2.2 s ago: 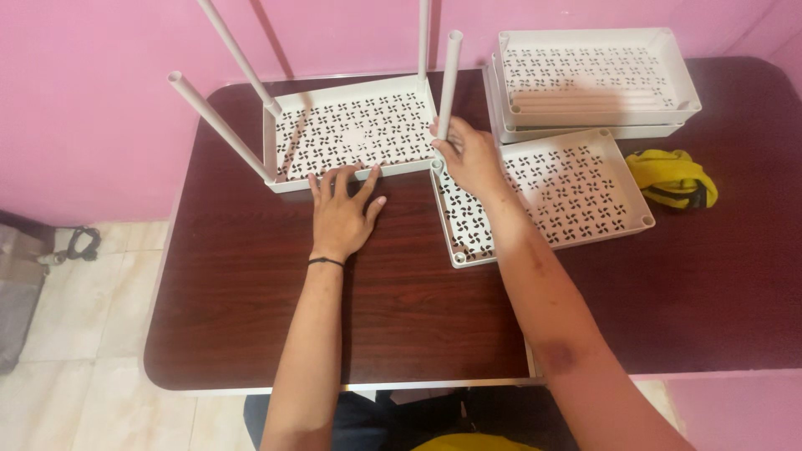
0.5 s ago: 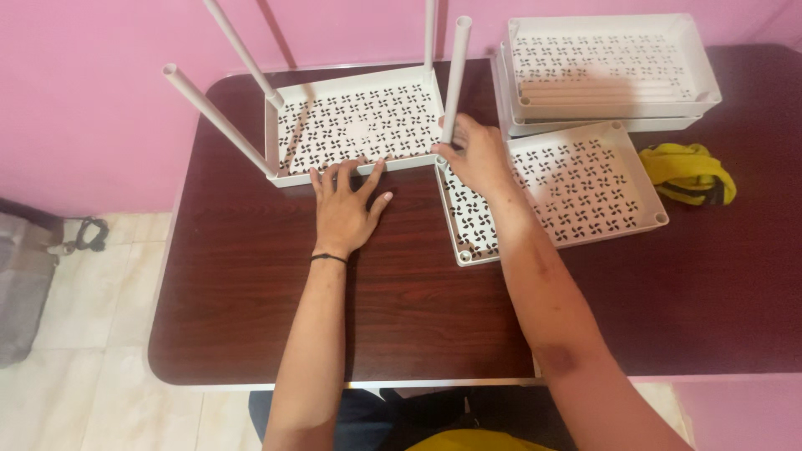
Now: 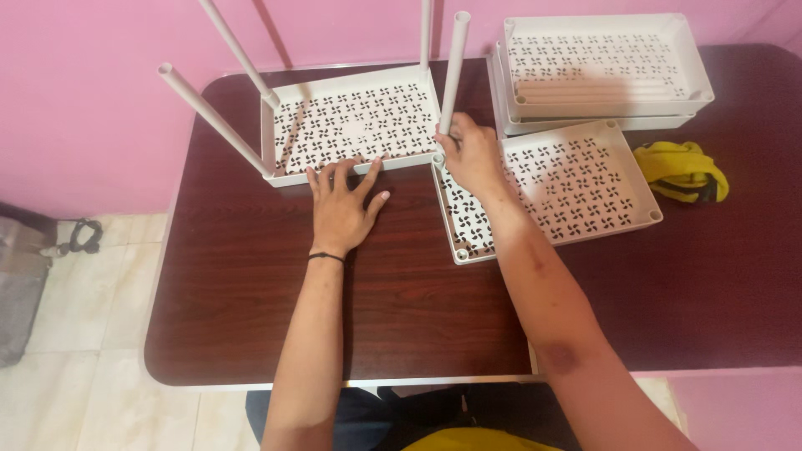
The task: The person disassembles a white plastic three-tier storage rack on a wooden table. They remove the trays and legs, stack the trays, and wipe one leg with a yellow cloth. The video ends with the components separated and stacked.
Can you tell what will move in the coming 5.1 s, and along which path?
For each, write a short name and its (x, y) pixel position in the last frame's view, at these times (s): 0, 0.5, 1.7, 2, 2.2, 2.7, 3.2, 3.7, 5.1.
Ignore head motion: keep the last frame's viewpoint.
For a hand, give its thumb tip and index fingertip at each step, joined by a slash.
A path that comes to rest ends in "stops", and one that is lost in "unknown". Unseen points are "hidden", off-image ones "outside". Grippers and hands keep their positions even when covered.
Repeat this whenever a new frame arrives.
white perforated plastic tray: (353, 125) (353, 125) (350, 122) (376, 122) (375, 125) (344, 128) (355, 138) (353, 133) (353, 130)
white plastic tube leg: (454, 75) (449, 60) hidden hidden hidden (309, 131) stops
white plastic tube leg: (217, 121) (217, 121) (217, 121) (217, 121) (236, 136) (285, 168) (377, 164) (396, 147) (401, 139)
white plastic tube leg: (236, 46) (236, 46) (236, 46) (236, 46) (236, 46) (236, 46) (244, 151) (257, 152) (255, 158)
left hand: (386, 195)/(379, 162) (387, 194)/(379, 161) (293, 170)/(261, 157) (319, 183)/(274, 156) (329, 196)/(299, 153) (341, 214)/(321, 196) (328, 193)/(294, 184) (348, 204)/(296, 162) (356, 192)/(300, 155)
right hand: (434, 133)/(441, 121) (440, 127)/(446, 104) (395, 143)/(377, 131) (305, 152)/(299, 132) (285, 186)/(285, 167) (318, 201)/(321, 192) (382, 195)/(371, 188) (389, 188)/(387, 170) (395, 190)/(390, 173)

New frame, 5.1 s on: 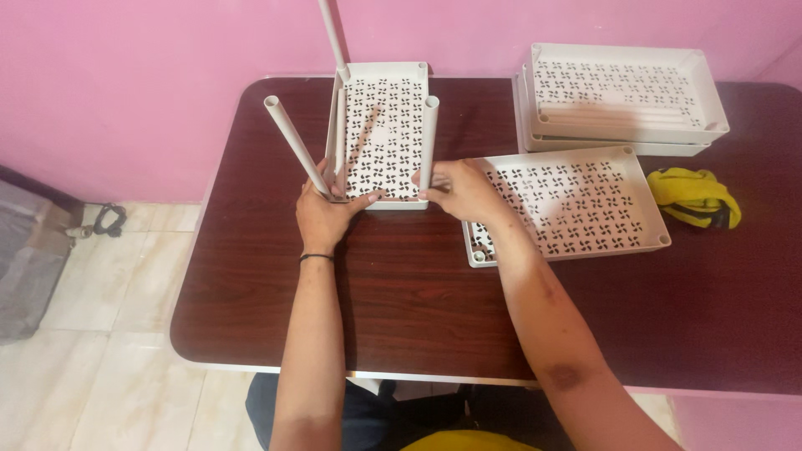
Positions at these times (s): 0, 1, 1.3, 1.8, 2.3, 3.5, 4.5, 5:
white perforated plastic tray: (380, 135) (381, 130) (391, 126) (391, 127) (387, 135) (343, 156) stops
white plastic tube leg: (427, 145) (447, 98) (392, 119) (348, 135) (384, 130) stops
white plastic tube leg: (298, 148) (298, 148) (298, 148) (298, 148) (298, 148) (407, 123) (436, 81) (332, 170)
white plastic tube leg: (333, 36) (333, 36) (333, 36) (333, 36) (333, 36) (333, 36) (333, 36) (204, 144)
left hand: (378, 195)/(327, 157) (382, 199)/(342, 162) (384, 212)/(354, 163) (387, 211)/(352, 154) (339, 180)/(341, 189) (411, 200)/(361, 185) (403, 187)/(369, 163) (248, 174)/(236, 166)
right hand: (415, 195)/(412, 179) (425, 158)/(436, 163) (384, 155)/(401, 166) (370, 168)/(372, 176) (386, 217)/(363, 205) (423, 181)/(419, 172) (428, 157)/(428, 142) (405, 172)/(370, 160)

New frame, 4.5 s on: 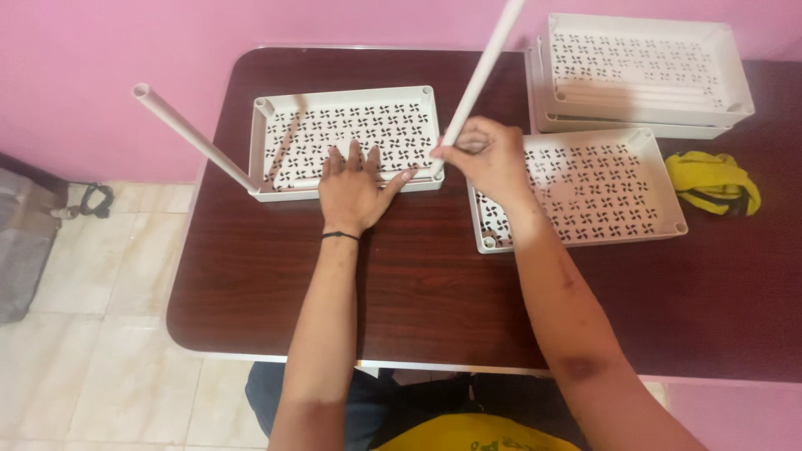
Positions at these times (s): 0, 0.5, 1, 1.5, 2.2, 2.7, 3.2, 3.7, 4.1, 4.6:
white perforated plastic tray: (346, 142) (350, 139) (358, 131) (370, 133) stops
white plastic tube leg: (480, 75) (345, 168) (363, 144) (363, 144) (363, 144) (363, 144) (363, 144) (363, 144) (363, 144) (381, 122)
white plastic tube leg: (195, 139) (207, 131) (292, 157) (292, 157) (448, 145) (445, 149) (447, 134) (391, 107) (386, 116) (395, 109)
left hand: (409, 176)/(372, 149) (244, 162)/(230, 152) (292, 167)/(288, 164) (410, 197)/(415, 194) (376, 188)/(370, 168) (392, 194)/(370, 171) (390, 194)/(370, 170) (382, 193)/(370, 169) (379, 196)/(369, 170) (380, 197)/(378, 170)
right hand: (439, 146)/(439, 129) (411, 160)/(374, 147) (425, 165)/(402, 128) (438, 174)/(424, 128) (430, 201)/(428, 186) (429, 200)/(430, 184) (426, 193)/(432, 176) (394, 157)/(404, 137) (394, 163)/(421, 134) (398, 172)/(411, 133)

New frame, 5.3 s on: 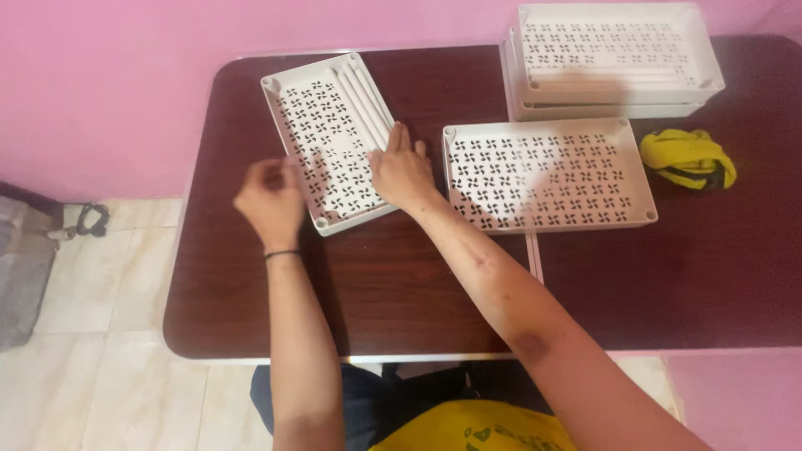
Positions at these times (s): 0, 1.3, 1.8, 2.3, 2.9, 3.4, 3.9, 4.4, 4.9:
white perforated plastic tray: (338, 142) (545, 176) (564, 174) (562, 170) (471, 200) (406, 101) (425, 46) (424, 53) (431, 77)
white perforated plastic tray: (548, 175) (548, 175) (548, 175) (540, 226) (457, 254) (411, 166) (412, 112) (416, 116) (443, 129)
white plastic tube leg: (375, 100) (375, 100) (375, 100) (375, 100) (375, 100) (375, 100) (375, 100) (375, 100) (413, 74)
left hand: (290, 156)/(280, 158) (438, 204)/(387, 140) (470, 235)/(446, 179) (468, 230)/(446, 196) (376, 257)/(351, 229) (338, 174)/(314, 151) (352, 131)/(331, 107) (356, 138)/(334, 107) (364, 85)/(362, 81)
right hand: (378, 159)/(402, 124) (610, 108)/(602, 86) (609, 113)/(623, 96) (628, 129)/(626, 134) (533, 171)/(538, 145) (474, 99)/(485, 72) (442, 98)/(467, 75) (444, 94)/(480, 67) (454, 82)/(437, 76)

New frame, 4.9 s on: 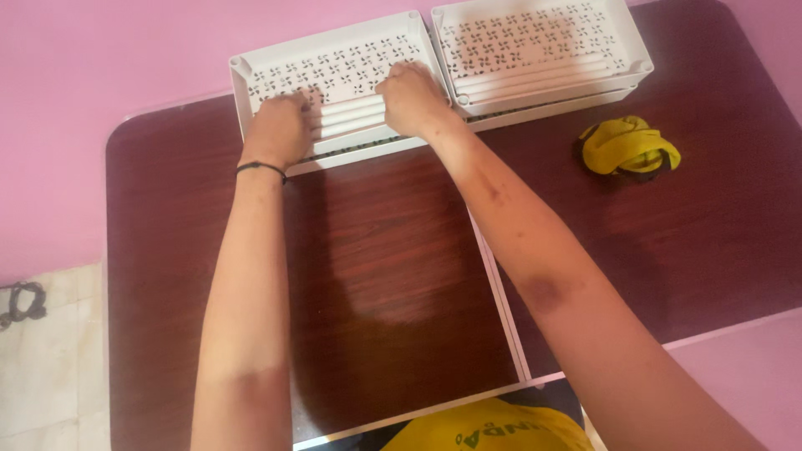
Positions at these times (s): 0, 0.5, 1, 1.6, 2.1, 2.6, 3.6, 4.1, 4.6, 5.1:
white plastic tube leg: (348, 106) (412, 112) (439, 186) (379, 174) (383, 172) (413, 199) (419, 202) (420, 196) (417, 199) (410, 195)
yellow cloth: (628, 148) (628, 148) (606, 136) (466, 159) (464, 177) (442, 173) (459, 167) (455, 169) (450, 175) (431, 171)
left hand: (307, 117)/(305, 112) (351, 152)/(355, 130) (391, 210)/(394, 193) (352, 201)/(341, 208) (359, 198)/(347, 205) (398, 211)/(385, 211) (403, 216)/(387, 221) (408, 213)/(390, 221) (399, 213)/(379, 223) (393, 213)/(376, 222)
right hand: (400, 103)/(383, 99) (464, 90)/(464, 86) (610, 142)/(625, 119) (471, 178)/(468, 147) (479, 182)/(476, 156) (457, 180)/(446, 152) (466, 165)/(461, 147) (463, 175)/(455, 156) (460, 179)/(451, 154) (431, 173)/(433, 154)

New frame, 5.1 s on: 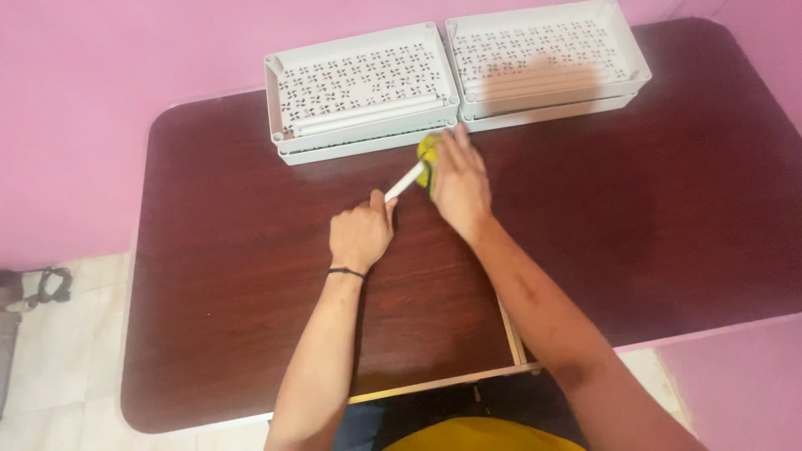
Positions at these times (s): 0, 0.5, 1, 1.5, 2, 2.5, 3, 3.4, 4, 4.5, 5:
yellow cloth: (430, 160) (429, 162) (427, 162) (402, 185) (399, 201) (400, 201) (405, 211) (406, 212) (417, 193) (424, 192) (434, 178)
left hand: (393, 201)/(377, 210) (392, 202)/(374, 211) (392, 201)/(374, 213) (383, 202)/(366, 212) (387, 206)/(370, 212) (387, 201)/(370, 213) (388, 202)/(373, 212) (392, 200)/(380, 201) (385, 196)/(375, 201) (387, 196)/(378, 199) (380, 201)/(378, 186)
right hand: (430, 162)/(432, 145) (434, 164)/(434, 138) (436, 166)/(428, 146) (416, 188)/(404, 173) (405, 196)/(392, 189) (412, 197)/(398, 183) (408, 203)/(397, 187) (412, 200)/(409, 184) (431, 182)/(423, 171) (436, 177)/(428, 162) (442, 168)/(436, 152)

